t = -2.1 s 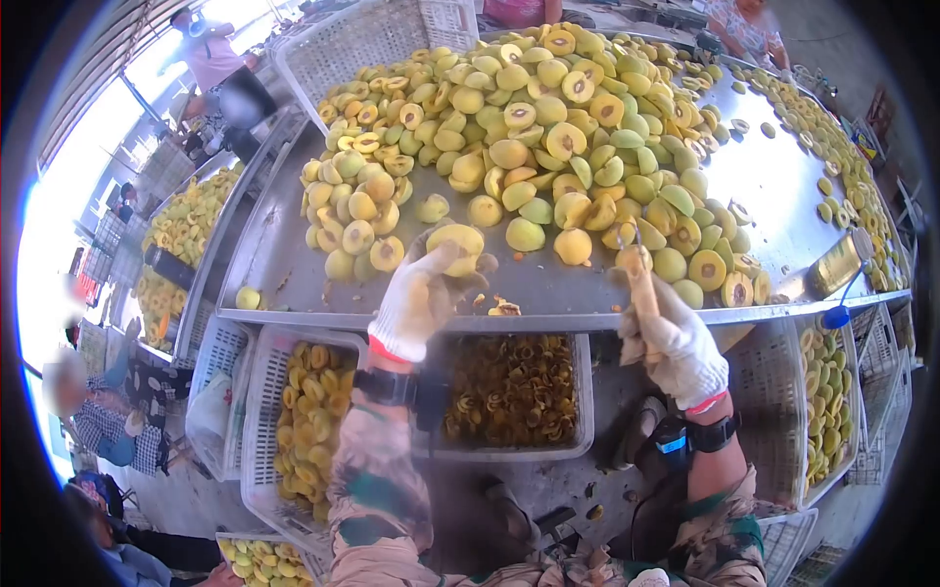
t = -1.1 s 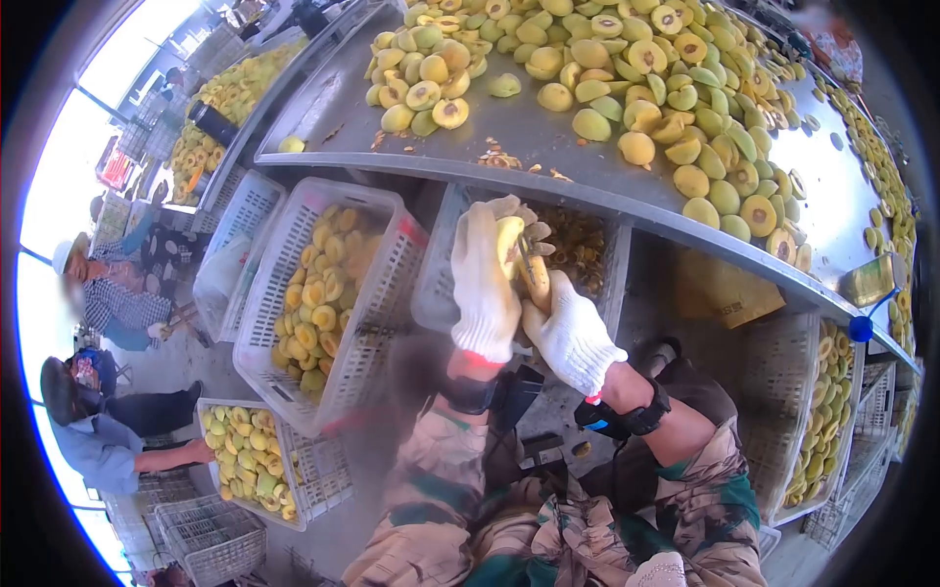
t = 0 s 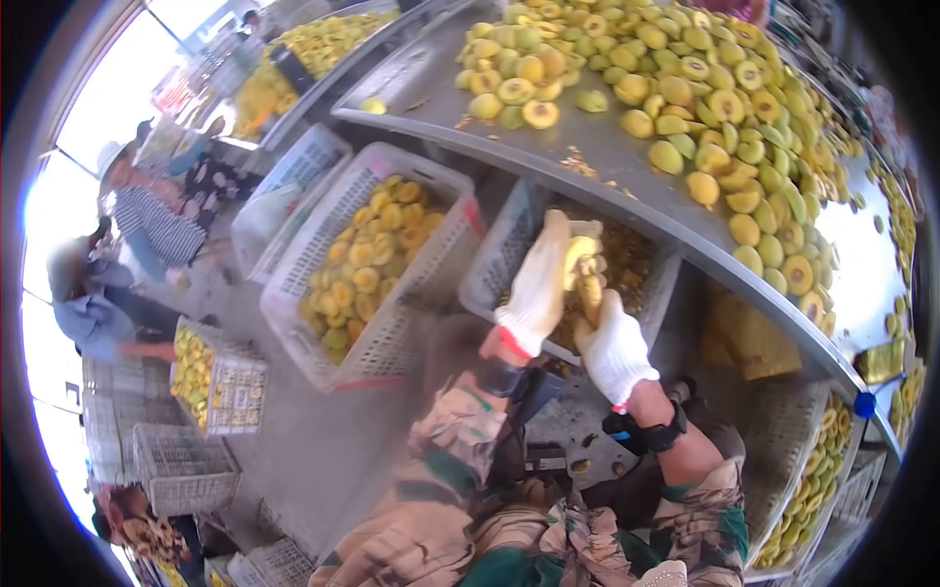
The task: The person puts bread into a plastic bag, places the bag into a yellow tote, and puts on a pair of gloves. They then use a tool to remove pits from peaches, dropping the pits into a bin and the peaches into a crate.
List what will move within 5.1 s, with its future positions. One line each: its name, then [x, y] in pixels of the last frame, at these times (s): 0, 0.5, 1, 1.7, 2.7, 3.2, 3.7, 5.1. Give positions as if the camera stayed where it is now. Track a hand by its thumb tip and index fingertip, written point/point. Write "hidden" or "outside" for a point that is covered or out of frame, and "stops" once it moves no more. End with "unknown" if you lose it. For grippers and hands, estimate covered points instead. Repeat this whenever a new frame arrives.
wooden-handled pitting tool: [590, 289] [586, 307] [591, 310] [616, 306] [632, 260] [610, 275] [598, 293] [593, 299]
pale yellow peach half: [580, 258] [586, 274] [586, 279] hidden hidden hidden hidden hidden
golden yellow peach half: [540, 113] [540, 113] [540, 113] [540, 113] [578, 203] [587, 251] [594, 260] [602, 262]
left hand: [554, 221]/[594, 237] [567, 228]/[601, 253] [571, 224]/[609, 252] [432, 197]/[409, 188] [555, 157]/[596, 166] [561, 212]/[594, 209] [590, 215]/[607, 237] [572, 206]/[606, 245]
right hand: [582, 318]/[598, 303] [581, 336]/[589, 322] [581, 347]/[576, 346] [605, 333]/[608, 336] [618, 287]/[617, 282] [599, 301]/[601, 300] [589, 317]/[600, 313] [587, 326]/[579, 343]

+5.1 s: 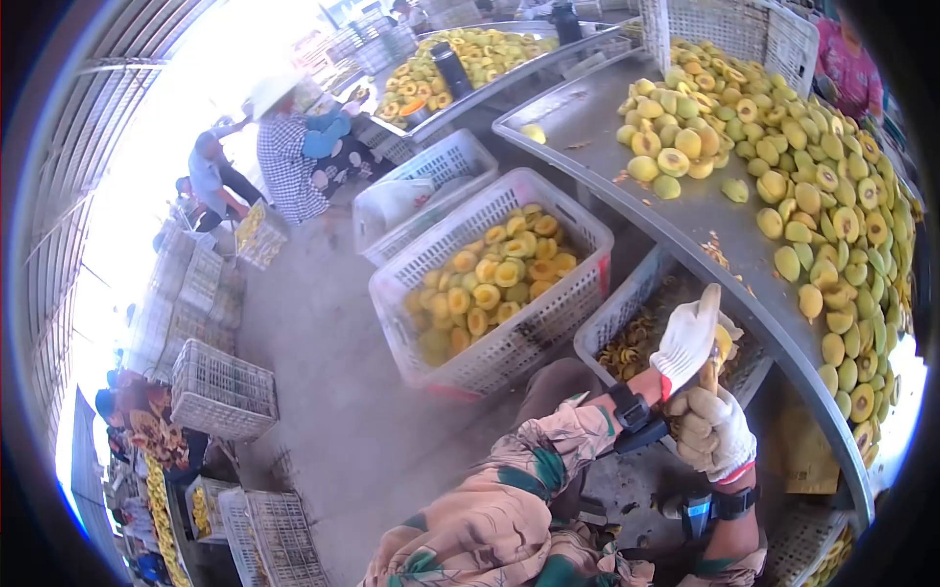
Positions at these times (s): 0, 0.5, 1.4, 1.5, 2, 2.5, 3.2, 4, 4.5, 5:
wooden-handled pitting tool: [709, 373] [714, 362] [744, 358] [722, 380] [734, 374] [773, 363] [806, 357] [796, 357] [770, 364] [780, 374]
golden yellow peach half: [720, 343] [717, 336] [651, 297] [583, 280] hidden hidden hidden hidden hidden hidden
yellow-green peach half: [673, 161] [673, 161] [673, 161] [673, 161] [675, 161] [687, 187] [787, 283] [791, 323] [782, 332] [777, 346]
left hand: [712, 285]/[727, 329] [705, 278]/[739, 322] [642, 245]/[674, 280] [589, 236]/[593, 256] [684, 159]/[671, 132] [703, 193]/[686, 167] [777, 242]/[799, 263] [796, 284]/[809, 296] [790, 293]/[794, 309] [796, 294]/[798, 340]
right hand: [697, 396]/[684, 409] [709, 380]/[697, 396] [729, 382]/[715, 395] [708, 399]/[696, 412] [723, 393]/[721, 403] [759, 380]/[749, 385] [798, 365]/[782, 362] [787, 369]/[772, 372] [761, 374]/[756, 377] [766, 387]/[750, 397]

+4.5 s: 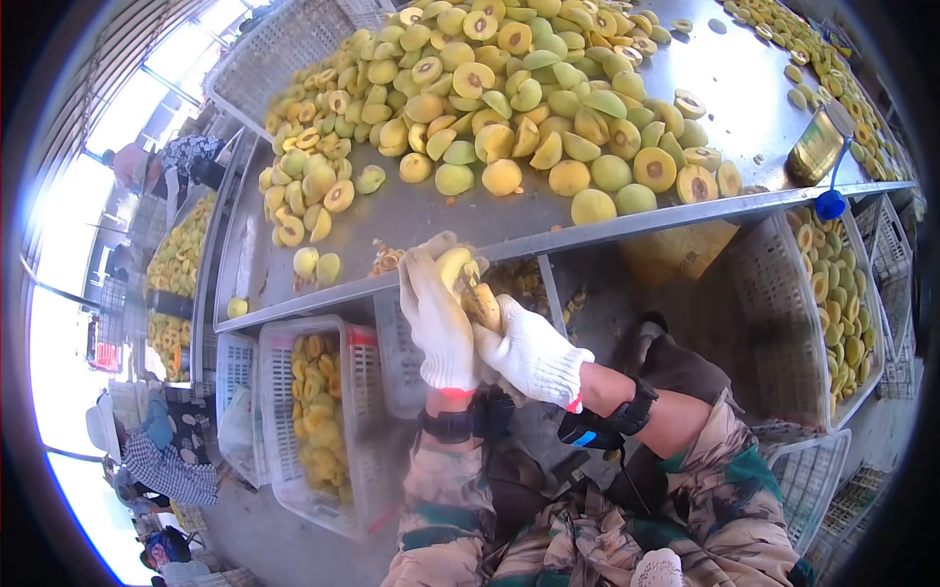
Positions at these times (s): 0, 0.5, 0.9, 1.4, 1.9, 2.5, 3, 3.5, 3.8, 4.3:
wooden-handled pitting tool: [482, 301] [477, 317] [466, 337] [435, 358] [464, 351] [465, 326] [475, 288] [490, 298] [483, 309] [476, 331]
yellow-green peach half: [457, 271] [467, 285] [463, 299] [349, 362] hidden hidden hidden hidden hidden hidden
yellow peach half: [319, 225] [319, 225] [319, 225] [319, 225] [318, 223] [332, 204] [439, 269] [467, 270] [465, 280] [467, 302]
left hand: [408, 253]/[446, 242] [420, 241]/[480, 255] [425, 249]/[485, 270] [299, 346]/[343, 333] [311, 216]/[297, 224] [328, 197]/[329, 183] [384, 255]/[430, 227] [422, 250]/[449, 238] [422, 258]/[450, 246] [420, 268]/[473, 272]
right hand: [474, 327]/[487, 321] [467, 351]/[474, 364] [465, 373]/[471, 386] [437, 390]/[453, 403] [463, 379]/[479, 386] [460, 356]/[471, 365] [465, 321]/[476, 320] [485, 322]/[496, 316] [478, 338]/[489, 340] [475, 367]/[481, 375]

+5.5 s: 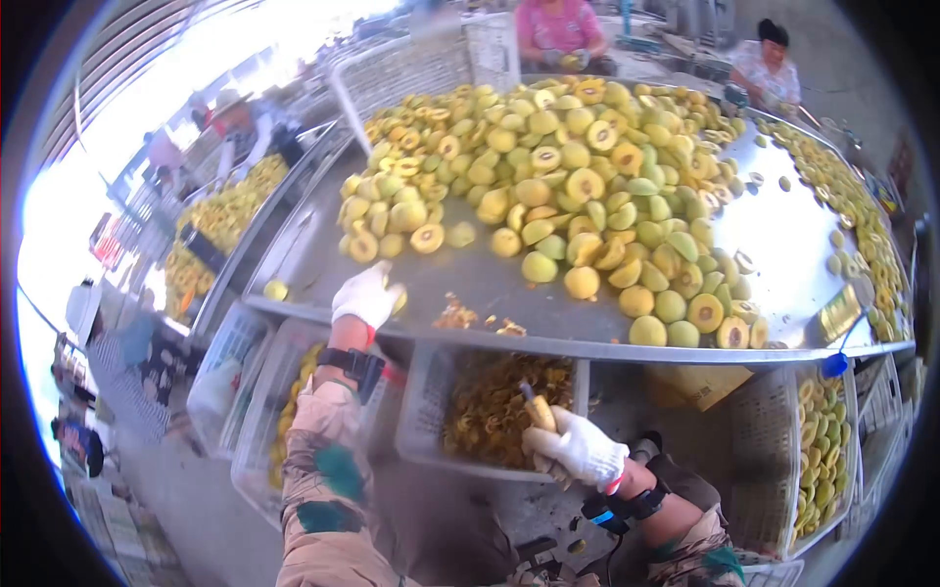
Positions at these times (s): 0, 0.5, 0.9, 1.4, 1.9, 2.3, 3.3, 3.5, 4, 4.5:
wooden-handled pitting tool: [538, 409] [550, 398] [571, 366] [557, 384] [554, 388] [552, 389] [623, 382] [648, 371] [648, 367] [577, 370]
small green peach half: [397, 298] [408, 295] [530, 331] [548, 351] [545, 352] [545, 354] hidden hidden hidden hidden
orange-yellow peach half: [582, 282] [582, 282] [582, 282] [582, 282] [582, 282] [582, 282] [582, 282] [591, 284] [576, 290] [547, 355]
left hand: [402, 288]/[387, 272] [421, 298]/[407, 277] [518, 321]/[543, 302] [524, 324]/[557, 341] [513, 328]/[555, 335] [520, 332]/[560, 342] [563, 289]/[563, 256] [599, 297]/[600, 273] [583, 308]/[582, 252] [534, 370]/[575, 299]
right hand: [527, 434]/[536, 443] [539, 421]/[544, 431] [554, 385]/[554, 393] [544, 409]/[548, 412] [540, 412]/[540, 409] [549, 411]/[559, 403] [613, 407]/[609, 429] [639, 393]/[629, 415] [635, 386]/[626, 402] [580, 395]/[591, 387]

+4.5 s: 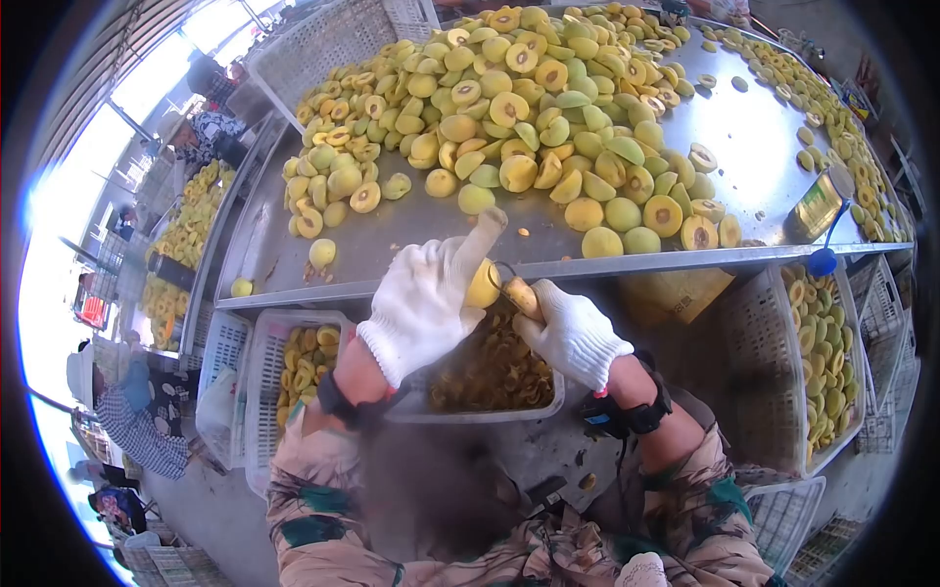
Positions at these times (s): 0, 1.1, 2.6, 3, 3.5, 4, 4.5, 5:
wooden-handled pitting tool: [519, 293] [496, 309] [476, 326] [478, 326] [475, 335] [469, 332] [465, 341] [506, 361]
orange-yellow peach half: [480, 283] [458, 293] [447, 301] [451, 304] [446, 307] [454, 304] [464, 308] hidden
left hand: [468, 301]/[484, 217] [409, 279]/[460, 260] [395, 300]/[437, 268] [402, 304]/[437, 276] [429, 287]/[460, 269] [407, 294]/[453, 274] [424, 290]/[475, 290] [298, 379]/[276, 379]
right hand: [525, 320]/[539, 310] [488, 341]/[485, 360] [464, 362]/[470, 378] [466, 364]/[467, 376] [471, 364]/[470, 379] [471, 365]/[471, 382] [475, 366]/[480, 378] [515, 378]/[528, 364]

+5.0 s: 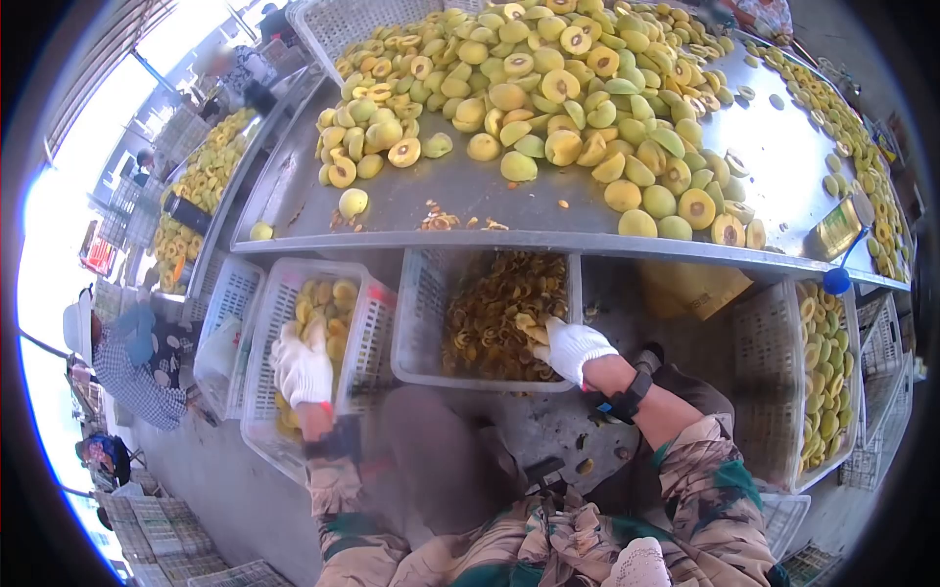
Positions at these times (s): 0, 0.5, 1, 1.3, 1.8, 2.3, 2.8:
wooden-handled pitting tool: [532, 329] [564, 330] [571, 273] [609, 254] [619, 229] [573, 244] [554, 266]
large green peach half: [519, 166] [519, 166] [519, 166] [519, 166] [561, 171] [530, 250] [516, 245]
left hand: [316, 325]/[291, 324] [540, 173]/[508, 147] [482, 172]/[468, 164] [538, 177]/[525, 159] [552, 149]/[565, 165] [527, 258]/[524, 228] [482, 220]/[524, 223]
right hand: [539, 346]/[552, 335] [569, 336]/[570, 317] [563, 293]/[577, 262] [594, 269]/[606, 253] [611, 244]/[598, 250] [555, 261]/[572, 230] [543, 283]/[535, 311]

